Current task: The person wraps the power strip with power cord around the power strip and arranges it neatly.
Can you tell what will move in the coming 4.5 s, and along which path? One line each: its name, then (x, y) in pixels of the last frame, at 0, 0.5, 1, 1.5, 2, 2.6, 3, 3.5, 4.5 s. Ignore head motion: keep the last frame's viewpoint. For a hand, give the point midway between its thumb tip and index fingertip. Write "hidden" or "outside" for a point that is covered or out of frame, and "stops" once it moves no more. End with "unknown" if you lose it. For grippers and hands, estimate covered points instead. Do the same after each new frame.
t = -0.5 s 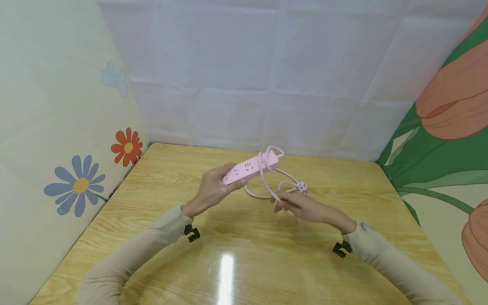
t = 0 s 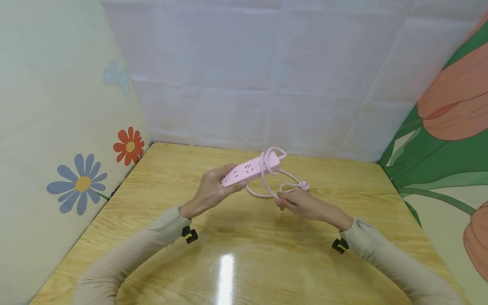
pink power strip with cord: (250, 169) (255, 173) (258, 175) (260, 177) (264, 183) (266, 192) (267, 197) (267, 200) (269, 208)
left hand: (244, 177) (249, 181) (252, 184) (253, 186) (258, 191) (259, 198) (259, 202) (260, 205) (262, 212)
right hand: (280, 207) (285, 204) (285, 203) (289, 198) (296, 191) (300, 188) (302, 187) (297, 184) (302, 184)

